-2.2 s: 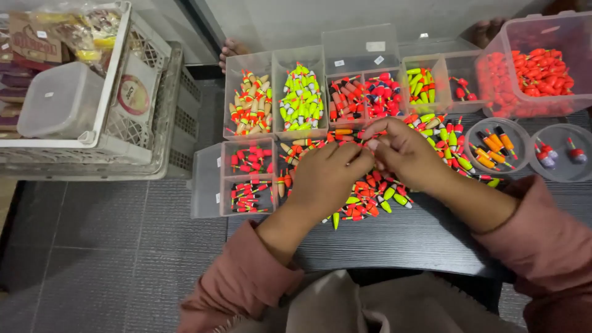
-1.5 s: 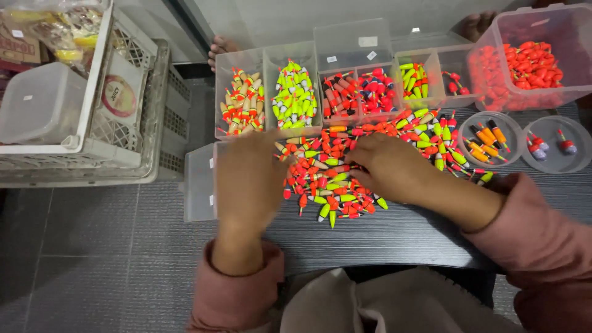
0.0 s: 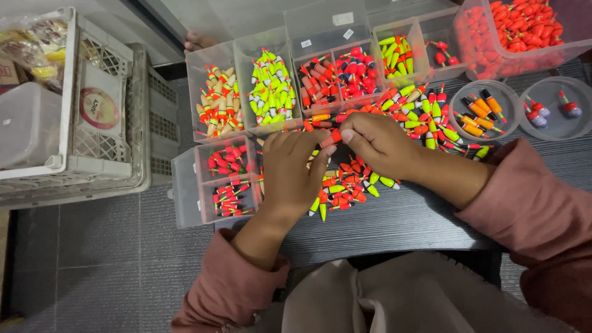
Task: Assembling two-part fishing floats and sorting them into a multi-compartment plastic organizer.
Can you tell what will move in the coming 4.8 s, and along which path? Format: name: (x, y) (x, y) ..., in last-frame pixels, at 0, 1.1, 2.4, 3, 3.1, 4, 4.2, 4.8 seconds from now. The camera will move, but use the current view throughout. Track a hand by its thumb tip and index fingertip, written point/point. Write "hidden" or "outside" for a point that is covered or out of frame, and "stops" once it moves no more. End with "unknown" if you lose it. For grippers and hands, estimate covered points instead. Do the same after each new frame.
salmon and orange float with black tip: (332, 138) (332, 139) (334, 138) (334, 137) (335, 136) (328, 112) (321, 109) hidden
left hand: (331, 147)/(326, 134) (328, 144)/(333, 130) (323, 141)/(328, 126) (325, 144)/(326, 129) (327, 146)/(327, 129) (293, 140)/(289, 115) (272, 138)/(264, 114) (260, 138)/(258, 123)
right hand: (347, 131)/(344, 141) (345, 137)/(344, 145) (349, 128)/(345, 142) (350, 128)/(346, 141) (350, 127)/(347, 142) (349, 101)/(349, 94) (337, 98)/(343, 92) (386, 140)/(383, 116)

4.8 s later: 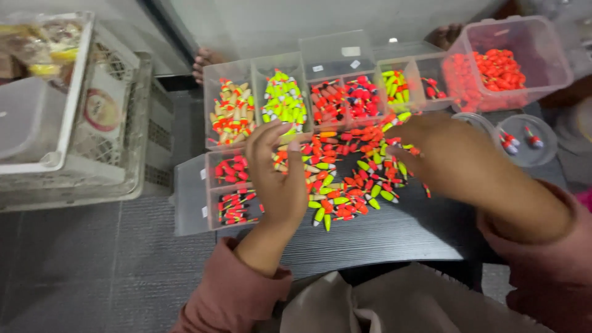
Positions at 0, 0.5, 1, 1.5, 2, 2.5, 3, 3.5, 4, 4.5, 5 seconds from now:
neon yellow float with white end: hidden hidden hidden hidden (379, 190) (388, 192) (385, 189) (386, 188) (377, 182) (365, 168) (366, 165)
left hand: (292, 142)/(290, 129) (297, 146)/(298, 135) (295, 143)/(296, 136) (340, 161)/(346, 143) (370, 191)/(368, 187) (372, 192)/(376, 191) (371, 187)/(376, 186) (370, 185)/(377, 186) (363, 183)/(368, 180) (354, 169)/(358, 170) (357, 171)/(358, 169)
right hand: (394, 155)/(390, 135) (425, 205)/(459, 170) (382, 191)/(400, 161) (428, 162)/(438, 151) (378, 195)/(380, 185) (397, 190)/(391, 191) (395, 191)/(394, 189) (392, 191)/(392, 189) (390, 189)/(390, 180) (367, 173)/(368, 162) (372, 169)/(373, 156)

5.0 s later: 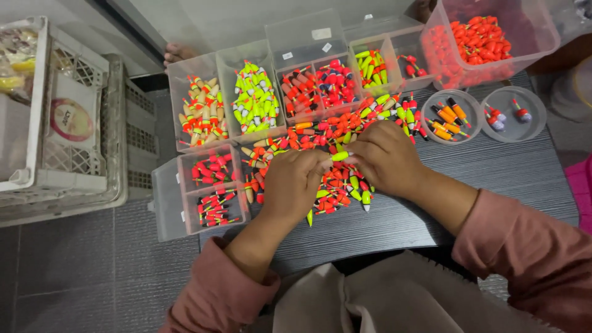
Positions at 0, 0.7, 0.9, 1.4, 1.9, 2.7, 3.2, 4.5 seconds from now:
neon yellow float with white end: (339, 156) (331, 142) hidden hidden hidden hidden hidden hidden
pinkish red float: hidden hidden hidden hidden (327, 160) (343, 162) stops
left hand: (329, 164)/(332, 161) (316, 157)/(322, 155) (265, 129)/(282, 129) (318, 149)/(321, 143) (324, 169)/(323, 156) (336, 169)/(338, 157) (336, 167)/(338, 157) (341, 170)/(339, 158)
right hand: (347, 159)/(347, 146) (363, 143)/(349, 150) (353, 143)/(346, 145) (345, 170)/(349, 159) (340, 162)/(340, 155) (352, 160)/(352, 164) (352, 157)/(355, 165) (351, 155)/(356, 166)

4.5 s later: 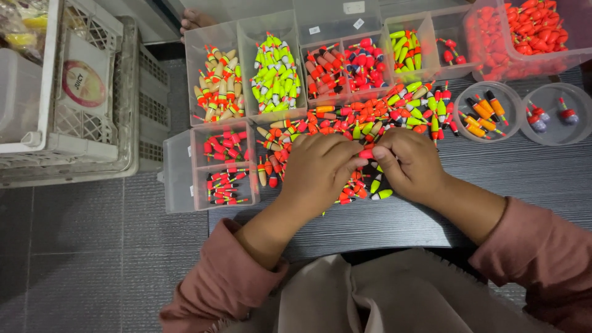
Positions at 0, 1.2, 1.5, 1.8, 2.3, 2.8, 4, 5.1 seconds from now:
pinkish red float: (367, 154) (232, 140) hidden hidden hidden hidden hidden hidden
orange float: hidden hidden (350, 157) (369, 135) (372, 138) (369, 139) (368, 141) (370, 144)
left hand: (363, 162)/(363, 148) (256, 126)/(244, 110) (348, 162)/(348, 149) (372, 139)/(369, 129) (370, 145)/(367, 132) (369, 141)/(367, 132) (368, 146)/(370, 132) (373, 150)/(370, 136)
right hand: (375, 146)/(378, 158) (355, 170)/(362, 162) (358, 161)/(363, 152) (379, 136)/(379, 133) (382, 135)/(381, 137) (378, 139)/(377, 143) stops

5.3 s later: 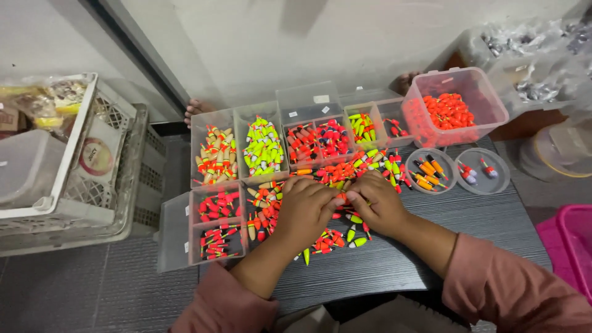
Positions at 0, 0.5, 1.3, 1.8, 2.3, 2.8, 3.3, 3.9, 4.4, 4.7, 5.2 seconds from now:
left hand: (341, 201)/(338, 193) (343, 202)/(340, 194) (321, 182)/(323, 172) (339, 195)/(336, 179) (335, 199)/(335, 195) (333, 195)/(332, 192) (332, 194)/(333, 195) stops
right hand: (347, 193)/(349, 199) (347, 193)/(348, 197) (404, 161)/(400, 156) (366, 190)/(364, 176) (343, 196)/(342, 187) (344, 192)/(342, 181) (341, 196)/(341, 184) (341, 195)/(342, 185) (339, 199)/(342, 185) stops

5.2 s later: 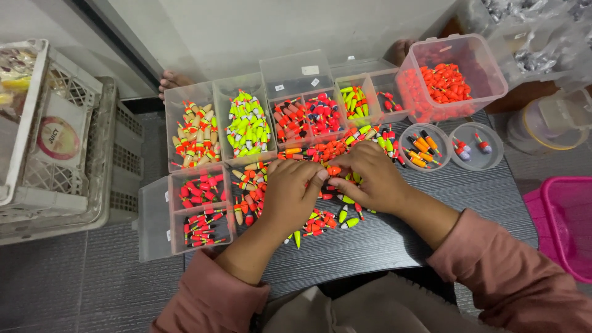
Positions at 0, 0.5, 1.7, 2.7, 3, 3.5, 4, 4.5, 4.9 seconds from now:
left hand: (325, 172)/(325, 178) (329, 177)/(329, 178) (319, 168)/(320, 167) (322, 173)/(324, 168) (327, 174)/(326, 166) (325, 176)/(324, 178) stops
right hand: (331, 182)/(331, 162) (336, 181)/(334, 164) (369, 147)/(368, 139) (353, 155)/(353, 141) (336, 174)/(331, 167) (333, 178)/(335, 168) stops

